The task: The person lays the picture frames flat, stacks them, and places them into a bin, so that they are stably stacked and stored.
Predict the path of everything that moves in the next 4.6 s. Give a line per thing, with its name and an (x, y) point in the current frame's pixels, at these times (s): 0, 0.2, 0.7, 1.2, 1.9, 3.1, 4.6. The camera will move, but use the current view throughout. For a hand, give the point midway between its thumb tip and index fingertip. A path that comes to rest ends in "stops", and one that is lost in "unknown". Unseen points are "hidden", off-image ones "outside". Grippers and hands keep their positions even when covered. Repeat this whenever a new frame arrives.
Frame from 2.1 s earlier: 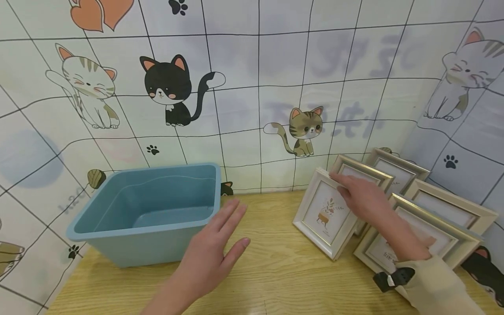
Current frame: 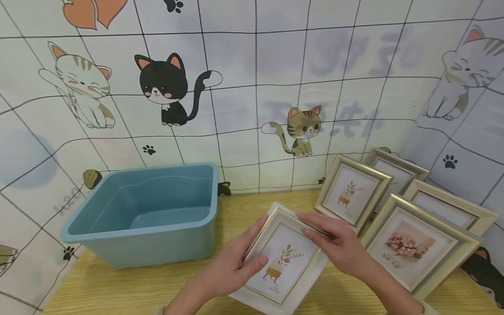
white picture frame with plant print: (282, 260) (282, 261) (281, 262) (286, 260) (281, 275) (276, 279) (276, 282)
left hand: (270, 236) (270, 237) (265, 242) (258, 247) (258, 252) (259, 250) (253, 250)
right hand: (305, 226) (308, 226) (310, 227) (320, 231) (319, 257) (314, 275) (348, 235)

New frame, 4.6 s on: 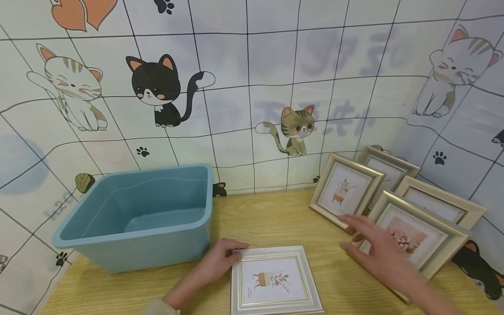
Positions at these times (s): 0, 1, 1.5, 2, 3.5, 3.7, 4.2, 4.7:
gold picture frame with pink flower photo: (403, 244) (401, 244) (400, 245) (394, 246) (289, 270) (290, 269) (291, 267) (286, 258)
left hand: (249, 250) (249, 251) (248, 251) (251, 244) (281, 244) (279, 245) (273, 247) (259, 241)
right hand: (342, 232) (415, 211) (413, 212) (417, 212) (325, 236) (325, 234) (326, 232) (323, 229)

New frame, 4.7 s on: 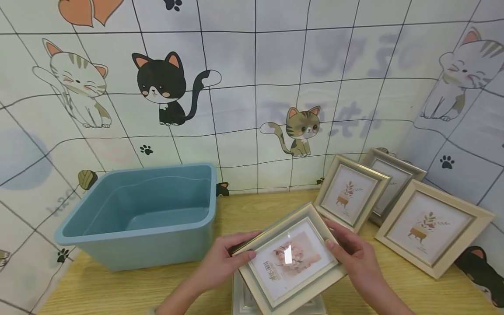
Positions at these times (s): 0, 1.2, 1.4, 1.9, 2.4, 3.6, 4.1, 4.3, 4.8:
gold picture frame with pink flower photo: (290, 261) (275, 273) (275, 274) stops
right hand: (328, 232) (318, 270) (317, 271) (318, 270) (317, 269) (362, 189) (374, 162) (371, 165) (367, 168)

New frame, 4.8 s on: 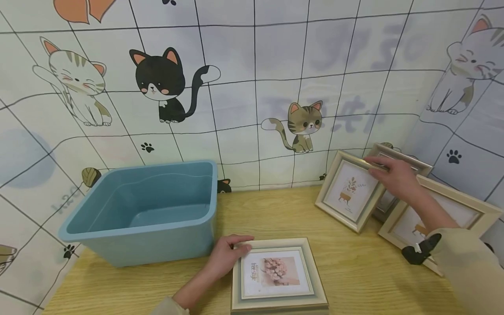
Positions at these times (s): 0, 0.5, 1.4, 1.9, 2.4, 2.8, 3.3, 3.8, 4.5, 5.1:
gold picture frame with plant print: (350, 190) (351, 190) (349, 188) (331, 191) (311, 214) (290, 235) (278, 249) (280, 254) (285, 243) (284, 244)
left hand: (256, 243) (256, 242) (252, 231) (256, 224) (264, 213) (264, 207) (263, 210) (265, 221) (259, 231) (248, 226)
right hand: (370, 164) (370, 165) (380, 162) (366, 167) (347, 184) (324, 199) (310, 209) (313, 211) (321, 207) (325, 221)

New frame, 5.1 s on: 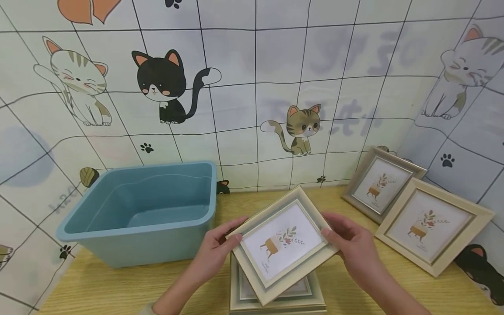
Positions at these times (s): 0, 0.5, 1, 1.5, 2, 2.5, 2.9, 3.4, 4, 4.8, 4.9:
gold picture frame with plant print: (283, 244) (275, 255) (273, 266) stops
left hand: (247, 227) (245, 224) (248, 234) (250, 236) (252, 236) (251, 237) (251, 237) (250, 238) (250, 237) (249, 233) (249, 229)
right hand: (323, 222) (320, 252) (319, 270) (319, 273) (318, 272) (319, 272) (337, 248) (420, 194) (467, 177) (447, 193) (448, 192)

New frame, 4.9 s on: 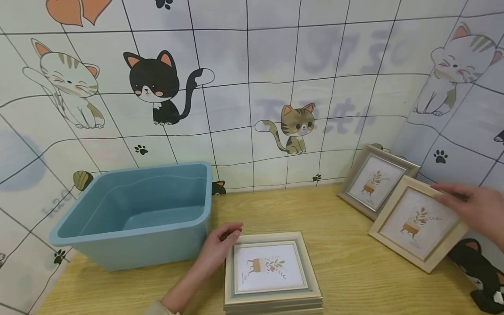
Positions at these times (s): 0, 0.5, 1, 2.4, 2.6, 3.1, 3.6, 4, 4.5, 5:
light wood picture frame with plant print: (421, 222) (413, 219) (365, 219) (294, 243) (295, 240) (299, 230) (287, 233) (279, 245) (273, 260) (270, 260)
left hand: (244, 229) (244, 221) (255, 219) (280, 223) (278, 224) (268, 221) (254, 212) (250, 217) (245, 230) (244, 230)
right hand: (440, 189) (439, 184) (400, 184) (320, 198) (323, 198) (331, 195) (325, 208) (320, 229) (314, 248) (311, 249)

